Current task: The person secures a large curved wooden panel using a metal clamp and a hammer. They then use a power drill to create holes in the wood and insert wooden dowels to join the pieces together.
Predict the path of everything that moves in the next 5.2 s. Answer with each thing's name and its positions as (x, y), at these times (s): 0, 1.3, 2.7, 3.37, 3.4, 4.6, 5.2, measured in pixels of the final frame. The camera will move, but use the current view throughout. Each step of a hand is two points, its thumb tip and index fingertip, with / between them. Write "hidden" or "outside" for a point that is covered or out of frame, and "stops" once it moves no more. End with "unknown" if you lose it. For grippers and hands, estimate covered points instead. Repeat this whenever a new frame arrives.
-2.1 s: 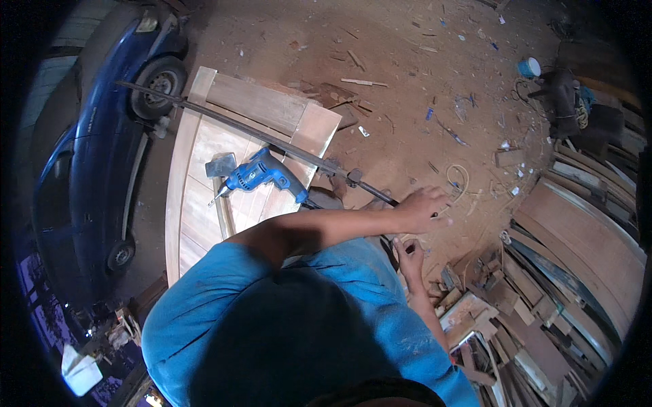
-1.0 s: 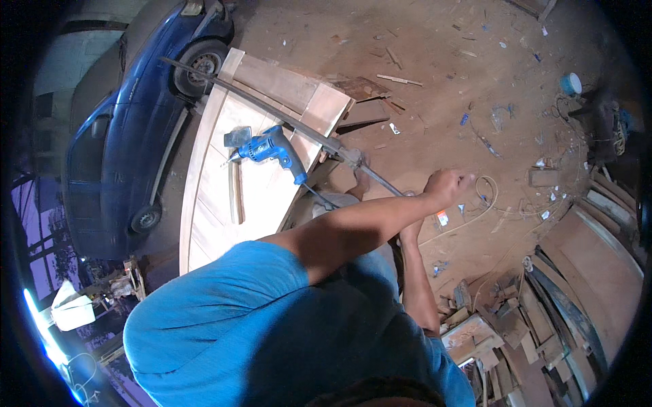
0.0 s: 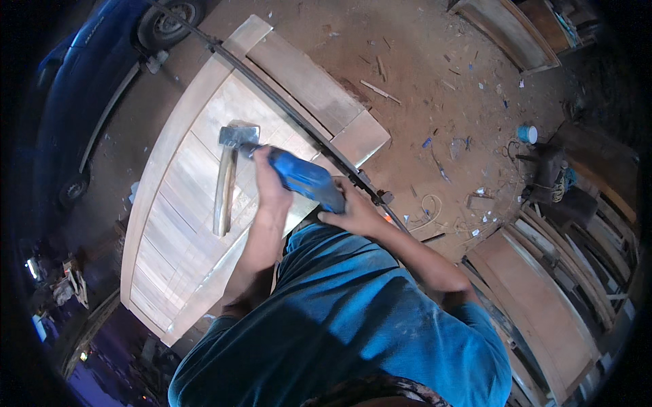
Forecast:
blue corded power drill: (298, 174) (409, 162) (408, 158) (401, 161) (400, 161) (390, 148) (382, 139)
left hand: (266, 148)/(280, 152) (417, 165)/(417, 156) (417, 184)/(422, 156) (407, 179)/(412, 150) (405, 177)/(410, 149) (399, 168)/(404, 138) (395, 150)/(398, 131)
right hand: (323, 217)/(330, 181) (408, 238)/(415, 236) (411, 226)/(418, 220) (406, 229)/(426, 222) (403, 230)/(427, 222) (402, 209)/(415, 210) (395, 195)/(408, 192)

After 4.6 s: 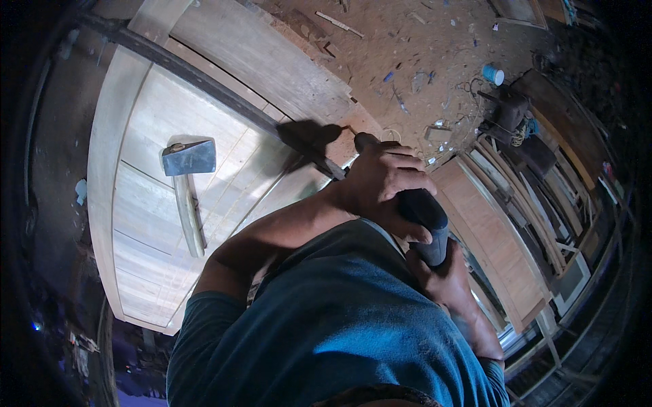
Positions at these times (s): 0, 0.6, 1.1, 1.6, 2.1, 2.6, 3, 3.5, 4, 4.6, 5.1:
blue corded power drill: (410, 201) (404, 193) (418, 230) (416, 223) (408, 218) (402, 218) (399, 211) (433, 254) (437, 262) (439, 264) (463, 210)
left hand: (425, 245)/(427, 191) (425, 230)/(421, 181) (435, 274)/(429, 224) (430, 270)/(427, 219) (421, 264)/(421, 213) (414, 261)/(416, 211) (407, 247)/(409, 201) (440, 298)/(447, 244) (464, 278)/(465, 265) (468, 248)/(460, 248) (478, 196)/(471, 192)
right hand: (412, 257)/(420, 247) (407, 245)/(414, 230) (419, 287)/(421, 271) (418, 281)/(424, 268) (407, 274)/(419, 257) (402, 274)/(408, 253) (400, 256)/(408, 243) (425, 300)/(431, 275) (417, 291)/(423, 278) (420, 276)/(435, 268) (453, 230)/(459, 223)

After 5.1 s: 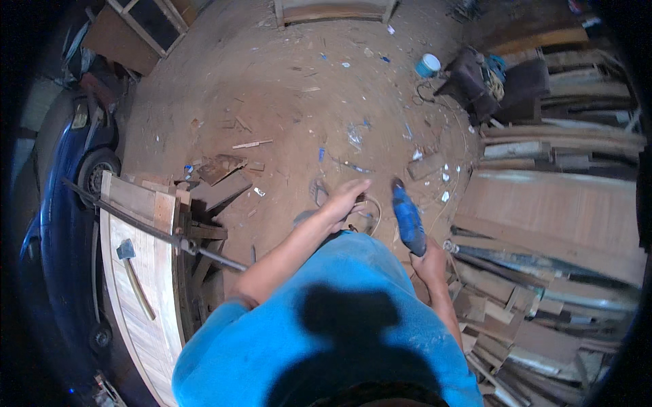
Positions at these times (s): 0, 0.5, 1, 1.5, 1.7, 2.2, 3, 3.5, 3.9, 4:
blue corded power drill: (407, 218) (352, 192) (293, 166) (241, 143) (194, 95) (154, 73) (93, 130) (76, 149) (74, 165) (73, 167)
black drill cord with plug: hidden hidden hidden hidden hidden (151, 148) (95, 138) (77, 135) (68, 157) (67, 160)
left hand: (365, 182)/(369, 186) (293, 243)/(296, 247) (344, 202)/(345, 208) (239, 132)/(231, 145) (193, 82)/(187, 98) (121, 99)/(131, 91) (86, 160)/(90, 152) (72, 149)/(74, 160) (69, 162)/(75, 173) (69, 164)/(75, 175)
right hand: (413, 253)/(420, 238) (436, 224)/(441, 219) (413, 129)/(415, 126) (361, 52)/(358, 50) (259, 53)/(239, 48) (183, 55)/(169, 59) (103, 107)/(102, 113) (80, 130)/(82, 132) (75, 145)/(75, 147) (74, 147)/(74, 149)

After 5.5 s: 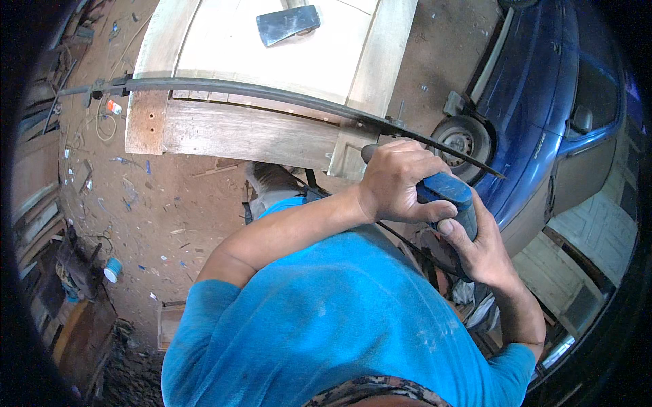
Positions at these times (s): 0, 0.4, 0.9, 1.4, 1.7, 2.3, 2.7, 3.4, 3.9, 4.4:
blue corded power drill: (438, 190) (436, 190) (432, 190) (426, 186) (425, 184) (424, 182) (426, 180) (448, 206) (440, 208) (431, 210)
black drill cord with plug: (400, 238) (400, 240) (401, 237) (403, 243) (395, 246) (388, 249) (383, 250) (398, 285) (397, 276) (399, 269)
left hand: (456, 221)/(438, 179) (455, 220)/(438, 179) (447, 219)/(434, 179) (441, 212)/(429, 175) (440, 210)/(428, 174) (436, 203)/(425, 168) (429, 198)/(419, 164) (468, 232)/(449, 192) (454, 232)/(438, 196) (446, 237)/(430, 199)
right hand: (438, 226)/(450, 184) (437, 226)/(449, 179) (432, 221)/(445, 178) (427, 221)/(439, 177) (425, 218)/(437, 180) (422, 211)/(432, 178) (414, 205)/(425, 175) (448, 256)/(472, 194) (437, 254)/(458, 202) (428, 258)/(454, 199)

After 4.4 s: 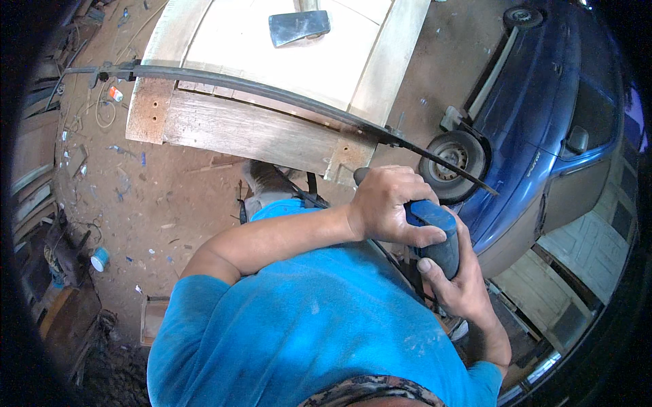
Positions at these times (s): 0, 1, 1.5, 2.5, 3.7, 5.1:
blue corded power drill: (426, 218) (411, 228) (408, 222) (436, 268) outside hidden
black drill cord with plug: (397, 269) hidden hidden (382, 285) (190, 259) hidden
left hand: (440, 244)/(425, 208) (418, 252)/(417, 214) (416, 245)/(415, 208) (448, 258)/(436, 218) (137, 285)/(157, 286) unknown
right hand: (420, 264)/(449, 208) (402, 271)/(433, 218) (401, 264)/(431, 212) (427, 274)/(458, 233) (240, 277)/(223, 266) outside

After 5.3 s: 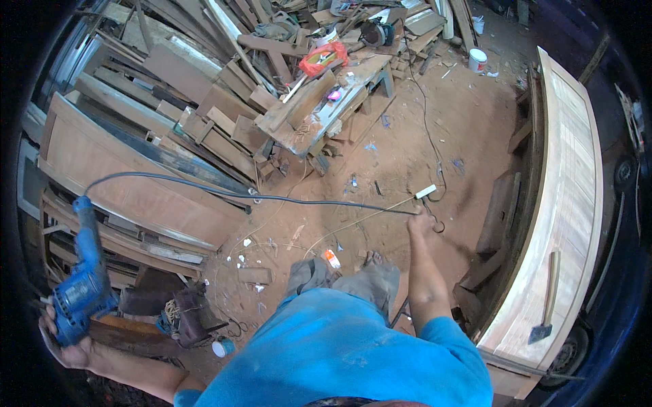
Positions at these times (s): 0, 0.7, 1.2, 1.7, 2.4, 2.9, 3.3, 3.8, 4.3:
blue corded power drill: (81, 291) (162, 119) (260, 115) (283, 124) stops
white power strip: (425, 191) (411, 174) (347, 109) (298, 83) (347, 163) (334, 98) (320, 105) (319, 97) (346, 116)
black drill cord with plug: (306, 202) (368, 183) (348, 178) (314, 139) (257, 108) (312, 156) (306, 159) (306, 162) (286, 150)
right hand: (415, 209)/(419, 211) (492, 181)/(488, 178) (391, 96)/(382, 99) (320, 49)/(333, 62) outside (311, 98)/(321, 102) (306, 104)/(314, 109) (334, 97)/(340, 104) (279, 137)/(283, 134)

